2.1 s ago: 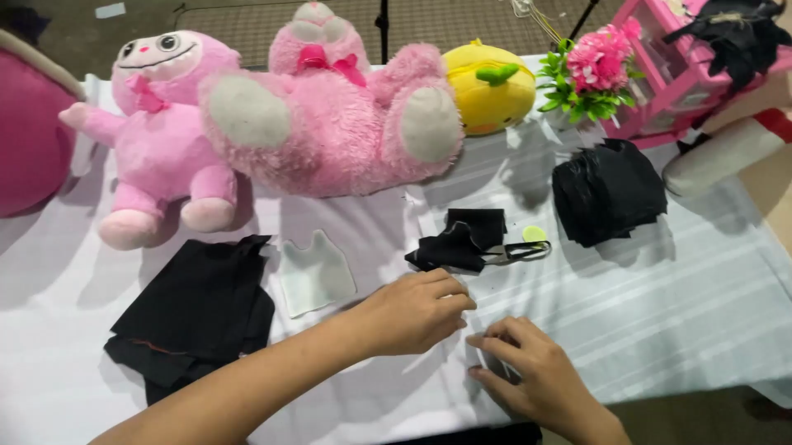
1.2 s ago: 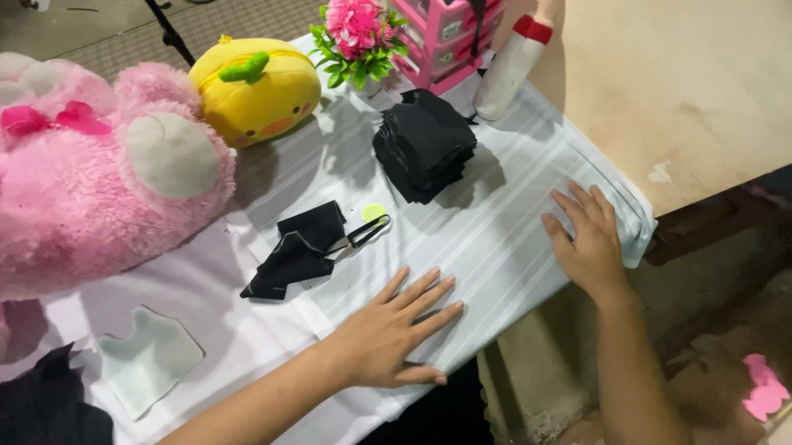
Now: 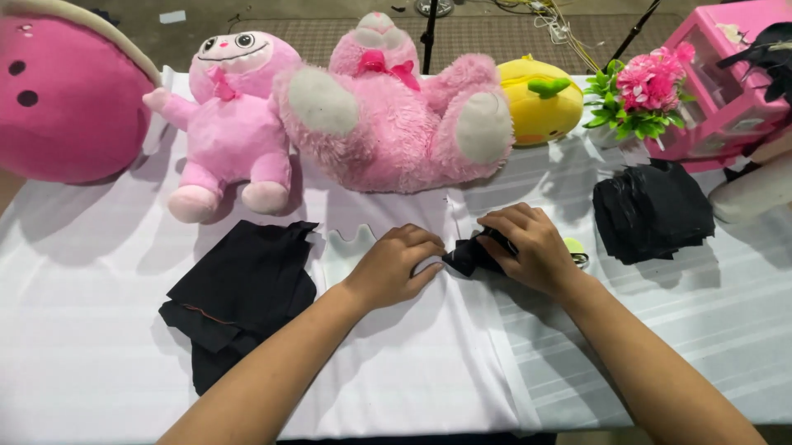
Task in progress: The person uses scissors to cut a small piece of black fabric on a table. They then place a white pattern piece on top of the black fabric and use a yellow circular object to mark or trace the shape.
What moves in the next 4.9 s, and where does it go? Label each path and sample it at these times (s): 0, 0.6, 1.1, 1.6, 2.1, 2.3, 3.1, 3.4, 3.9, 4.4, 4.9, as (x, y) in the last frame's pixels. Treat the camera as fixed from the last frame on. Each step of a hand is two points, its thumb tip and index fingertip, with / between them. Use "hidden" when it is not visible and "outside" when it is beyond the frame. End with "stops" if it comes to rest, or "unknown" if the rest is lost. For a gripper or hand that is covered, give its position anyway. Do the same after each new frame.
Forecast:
small black fabric piece with chalk outline: (473, 256) (493, 237) (492, 251) (472, 257) (456, 266) (448, 269) (447, 287) (448, 298) (446, 288) (446, 274) (449, 267)
small black scissors: (577, 260) (577, 260) (577, 260) (577, 260) (577, 260) (577, 260) (577, 260) (545, 264) (552, 270) (525, 257) (516, 253)
left hand: (442, 269)/(443, 261) (482, 278)/(471, 276) (548, 323)/(529, 315) (471, 267)/(470, 237) (456, 252)/(458, 238) (447, 248)/(449, 195) (450, 257)/(473, 273) (470, 284)/(483, 279) (442, 252)/(461, 243) (447, 253)/(465, 253) (449, 252)/(474, 248)
right hand: (481, 242)/(481, 225) (514, 230)/(505, 223) (520, 238)/(500, 226) (493, 257)/(492, 230) (496, 269)/(486, 234) (498, 261)/(485, 233) (507, 235)/(498, 230) (538, 257)/(564, 252) (564, 278)/(565, 268) (494, 276)/(501, 229) (498, 253)/(498, 250)

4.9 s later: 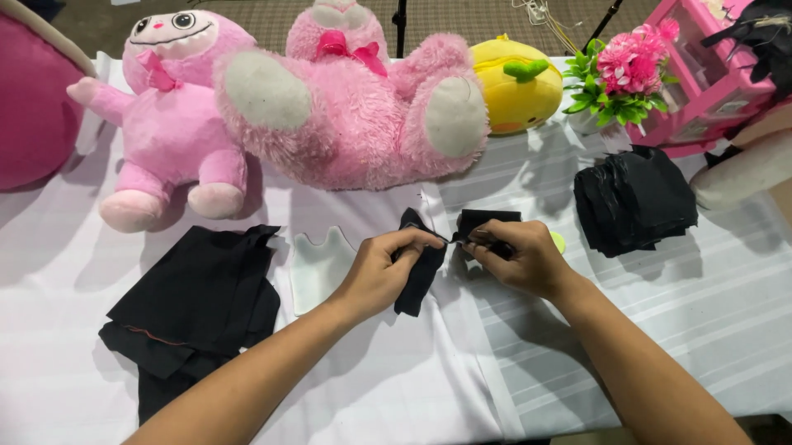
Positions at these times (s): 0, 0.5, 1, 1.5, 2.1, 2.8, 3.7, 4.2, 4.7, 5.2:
small black fabric piece with chalk outline: (421, 266) (412, 268) (412, 268) (410, 271) (410, 273) stops
small black scissors: (490, 247) (482, 241) (461, 262) (466, 265) (462, 265) (453, 254) (450, 253) (453, 254) (451, 253) (489, 264)
left hand: (418, 251)/(445, 246) (426, 250)/(436, 236) (427, 246)/(433, 232) (421, 242)/(433, 229) (429, 249)/(436, 233) (438, 258)/(441, 227) stops
right hand: (471, 248)/(471, 245) (498, 222)/(468, 238) (462, 252)/(449, 272) (460, 250)/(448, 264) (455, 252)/(444, 263) (453, 251)/(443, 258) (452, 250)/(444, 261) (453, 248)/(443, 260) (454, 250)/(443, 260) (471, 241)/(460, 251)

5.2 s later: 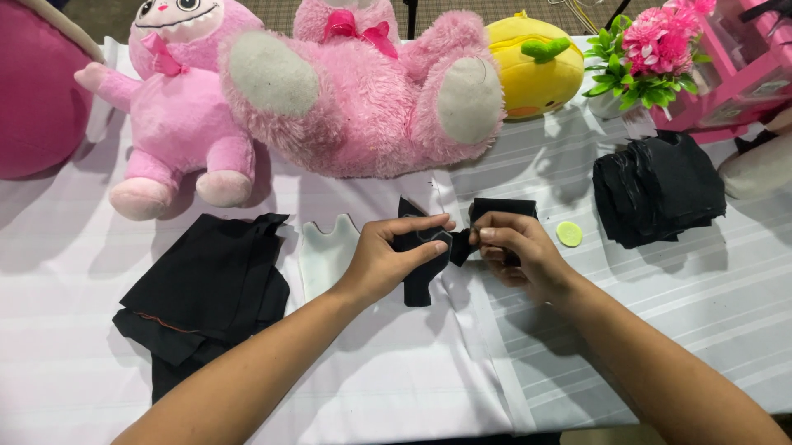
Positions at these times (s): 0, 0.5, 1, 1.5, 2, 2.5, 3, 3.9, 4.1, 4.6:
small black fabric piece with chalk outline: (422, 267) (424, 266) (428, 258) (420, 251) (424, 275) (443, 256) (446, 266) (429, 256) stops
small black scissors: (500, 253) (474, 244) (480, 228) (523, 207) (483, 254) (493, 248) (493, 239) (486, 248) (482, 252) (478, 259)
left hand: (447, 246)/(449, 211) (447, 256)/(449, 218) (442, 243)/(434, 198) (425, 222)/(420, 205) (449, 253)/(445, 220) (423, 237)/(437, 250) (434, 245)/(448, 258) (447, 250)/(456, 239) (446, 248)/(457, 233) (452, 263)/(462, 237)
right hand: (481, 230)/(470, 240) (457, 246)/(454, 238) (487, 226)/(480, 227) (506, 213)/(499, 219) (459, 258)/(458, 266) (474, 244)/(475, 262) (479, 242)/(479, 261) (490, 221)/(466, 250) (476, 232)/(471, 260) (474, 248)/(468, 269)

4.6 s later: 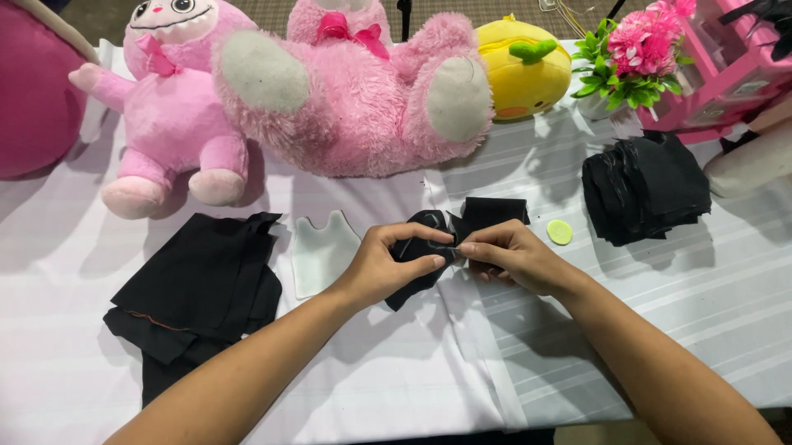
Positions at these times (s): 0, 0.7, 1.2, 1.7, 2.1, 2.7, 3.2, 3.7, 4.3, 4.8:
small black scissors: (469, 256) (458, 252) (455, 252) stops

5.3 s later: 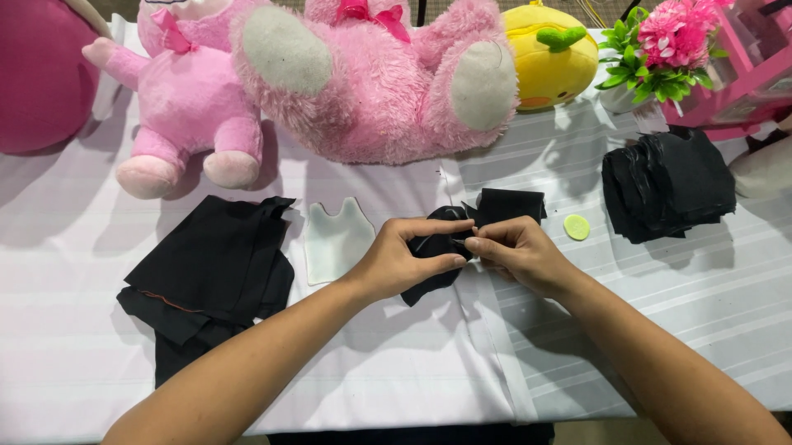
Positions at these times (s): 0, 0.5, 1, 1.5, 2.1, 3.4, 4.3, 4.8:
small black fabric piece with chalk outline: (438, 250) (436, 226) (448, 250) (447, 252) (439, 249) (443, 252) stops
small black scissors: (467, 244) (474, 224) (496, 230) (497, 224) (487, 234) (476, 235) (471, 233) (469, 236)
left hand: (463, 261)/(471, 220) (432, 218)/(455, 199) (443, 232)/(438, 207) (433, 227)/(459, 229) (450, 231)/(455, 205) (447, 236)/(458, 210) (454, 241)/(460, 212) (459, 243)/(464, 213)
right hand: (469, 240)/(476, 264) (483, 224)/(474, 240) (482, 241)/(488, 254) (483, 232)/(482, 243) (489, 226)/(470, 246) (481, 230)/(469, 257) (476, 231)/(471, 257) (475, 235)/(463, 249)

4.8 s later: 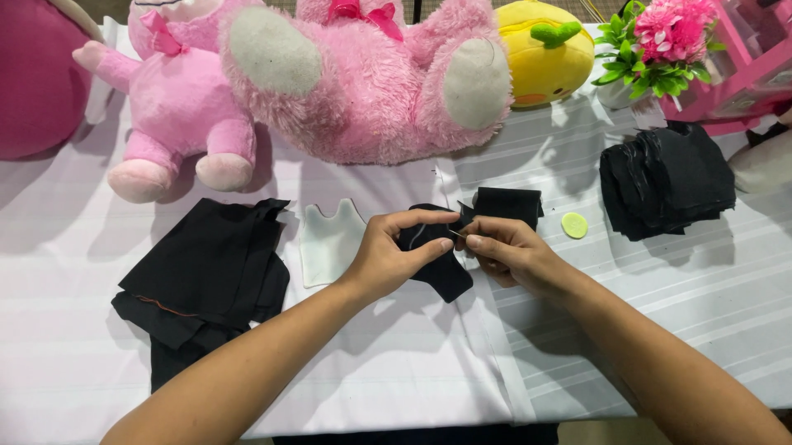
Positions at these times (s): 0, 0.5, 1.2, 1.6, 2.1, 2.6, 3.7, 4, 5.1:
small black fabric piece with chalk outline: (438, 258) (439, 259) (437, 255) (442, 255) (460, 257) (454, 255) stops
small black scissors: (464, 236) (465, 235) (472, 241) (479, 249) (488, 232) (477, 233) (464, 236) stops
left hand: (454, 244)/(458, 213) (452, 244)/(457, 212) (440, 227)/(449, 207) (438, 237)/(451, 208) (430, 227)/(438, 231) (441, 232)/(450, 211) (449, 243)/(456, 218) (448, 242)/(455, 218) (453, 250)/(461, 222)
right hand: (470, 235)/(458, 250) (470, 233)/(456, 248) (476, 236)/(465, 250) (458, 256)/(462, 258) (477, 245)/(474, 248) (484, 233)/(464, 243) (472, 236)/(462, 259) (471, 236)/(462, 260) (470, 241)/(469, 262)

